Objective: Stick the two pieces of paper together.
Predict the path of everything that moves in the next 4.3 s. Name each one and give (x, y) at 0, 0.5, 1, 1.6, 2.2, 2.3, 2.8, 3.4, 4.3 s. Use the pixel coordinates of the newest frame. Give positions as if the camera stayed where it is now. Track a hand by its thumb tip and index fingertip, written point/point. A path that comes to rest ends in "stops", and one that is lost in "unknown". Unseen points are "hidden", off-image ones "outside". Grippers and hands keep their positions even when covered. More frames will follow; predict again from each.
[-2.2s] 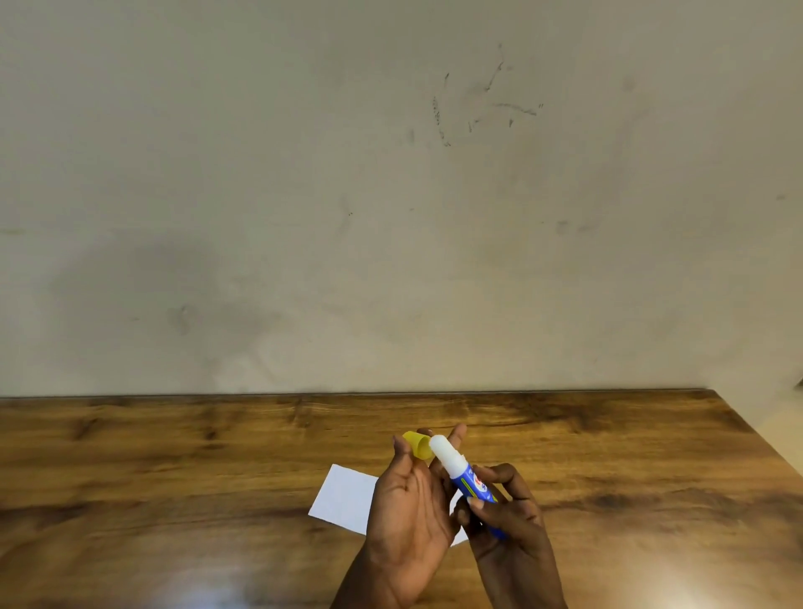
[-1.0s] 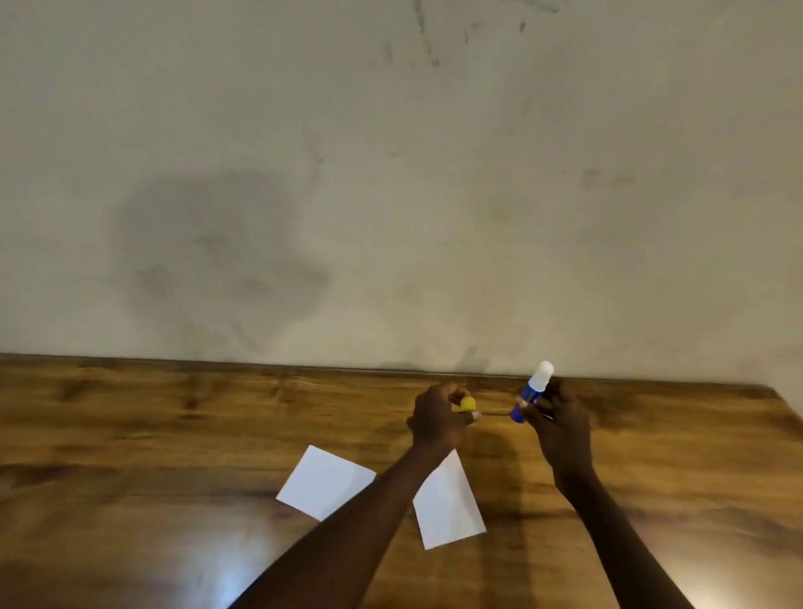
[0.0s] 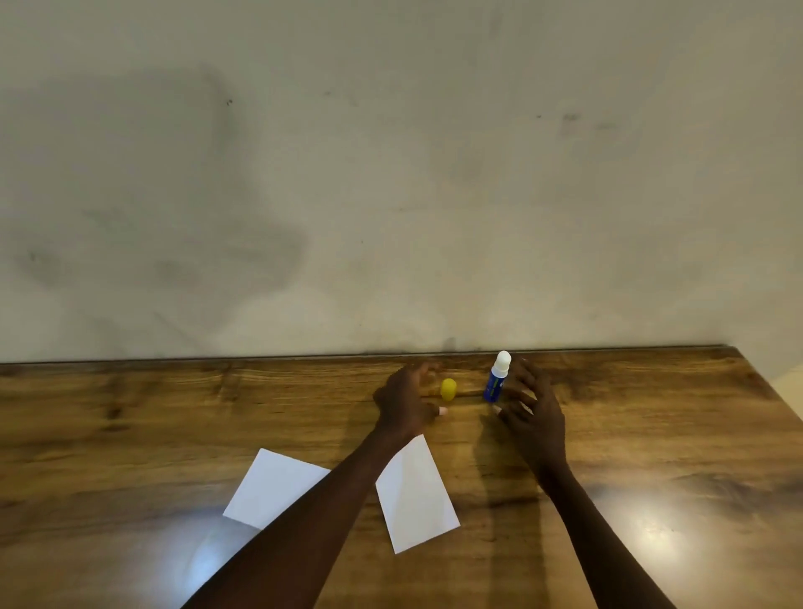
white paper piece: (275, 490) (283, 502) (286, 497) (297, 499) hidden hidden hidden hidden hidden
white paper piece: (417, 497) (403, 495) (416, 494) (332, 468) (318, 478) (318, 478) (315, 483) (315, 487) (321, 483)
left hand: (444, 406)/(430, 362) (269, 487)/(237, 465) (267, 509)/(236, 478) (256, 508)/(242, 459) (279, 501)/(248, 462) (280, 502)/(249, 463) (285, 500)/(279, 476) (290, 496)/(282, 470) (300, 485)/(285, 464)
right hand: (496, 412)/(522, 370) (411, 463)/(439, 437) (412, 479)/(449, 454) (333, 444)/(351, 435) (317, 452)/(336, 437) (316, 453)/(336, 438) (316, 458)/(333, 440) (325, 466)/(308, 436) (349, 508)/(355, 476)

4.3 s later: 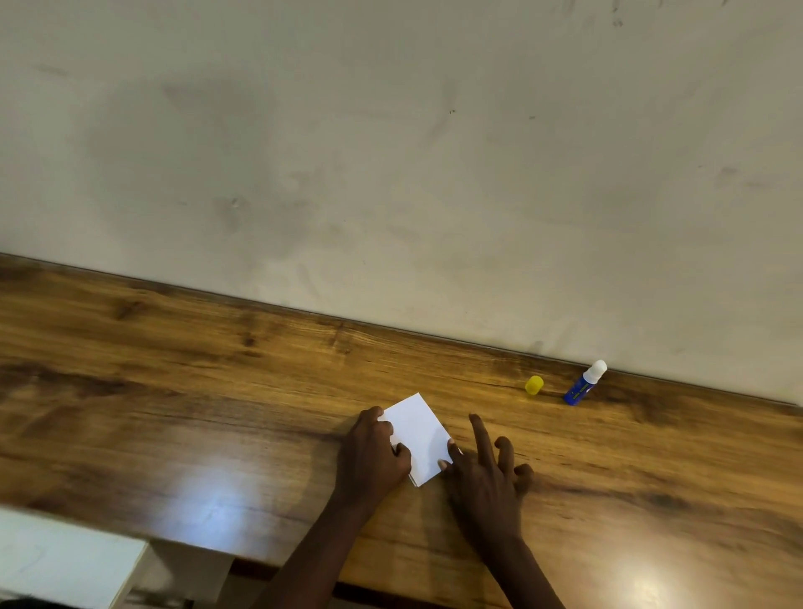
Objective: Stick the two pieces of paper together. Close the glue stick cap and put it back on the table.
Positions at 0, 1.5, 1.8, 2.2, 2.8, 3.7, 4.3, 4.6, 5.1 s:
blue glue stick: (585, 383) (585, 383) (585, 383) (585, 383) (585, 383) (571, 373) (551, 309) (534, 289) (537, 260)
yellow glue stick cap: (533, 384) (533, 384) (533, 384) (533, 384) (533, 384) (529, 354) (524, 275) (486, 235) (493, 214)
white paper piece: (418, 437) (417, 431) (432, 406) stops
left hand: (405, 434)/(389, 415) (403, 450)/(417, 418) (420, 430)/(421, 383) (413, 425)/(403, 384) (493, 395)/(478, 356) (523, 340)/(519, 342) (507, 265)/(532, 265) (478, 208)/(518, 208) (542, 222)/(530, 187)
right hand: (443, 462)/(446, 439) (416, 466)/(424, 453) (437, 433)/(446, 415) (438, 431)/(449, 409) (564, 392)/(603, 384) (556, 369)/(562, 373) (535, 306)/(533, 293) (536, 287)/(521, 268) (573, 267)/(508, 277)

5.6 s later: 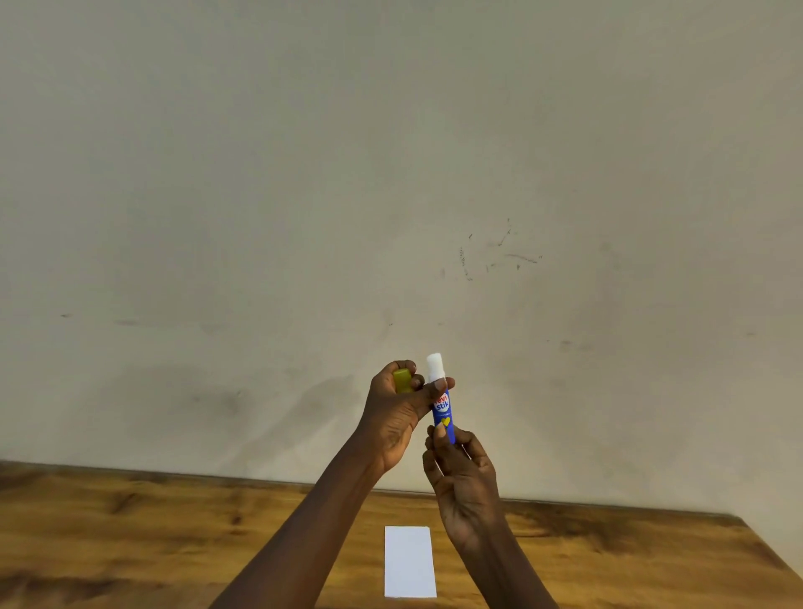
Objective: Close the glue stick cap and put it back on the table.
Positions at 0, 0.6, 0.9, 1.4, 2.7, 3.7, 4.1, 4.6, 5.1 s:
blue glue stick: (442, 402) (435, 395) (438, 377) (435, 341) (440, 333) (428, 316) (433, 312) (435, 314) (437, 317)
yellow glue stick cap: (401, 380) (397, 374) (402, 355) (400, 321) (406, 309) (391, 293) (395, 288) (397, 290) (399, 294)
left hand: (439, 382)/(421, 367) (432, 373)/(416, 365) (435, 353)/(419, 346) (436, 322)/(421, 316) (440, 309)/(424, 305) (428, 290)/(413, 288) (429, 287)/(413, 284) (431, 288)/(415, 284) (430, 283)/(423, 286)
right hand: (437, 428)/(435, 425) (454, 410)/(434, 415) (448, 392)/(427, 394) (453, 354)/(431, 362) (435, 353)/(438, 353) (436, 336)/(421, 336) (449, 328)/(430, 334) (459, 329)/(433, 336) (451, 332)/(436, 333)

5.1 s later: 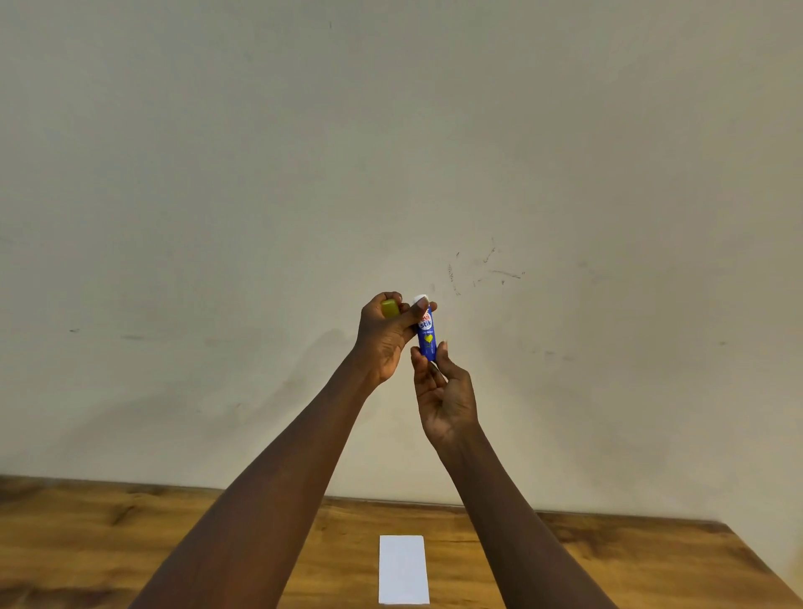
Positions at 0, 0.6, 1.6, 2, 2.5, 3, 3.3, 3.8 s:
blue glue stick: (425, 329) (420, 341) (416, 354) (418, 421) (469, 491) (482, 528) stops
yellow glue stick cap: (389, 308) (406, 309) (411, 316) (419, 383) (476, 468) (486, 510) stops
left hand: (418, 298)/(412, 300) (395, 298)/(418, 306) (418, 311)/(429, 328) (428, 385)/(439, 387) (420, 492)/(402, 452) (398, 592)/(385, 527) (392, 595)/(386, 528) (395, 586)/(387, 526)
right hand: (437, 342)/(424, 343) (426, 360)/(431, 354) (417, 368)/(418, 362) (417, 420)/(420, 404) (463, 485)/(474, 476) (475, 527)/(485, 518) (473, 534)/(486, 523) (470, 539)/(485, 519)

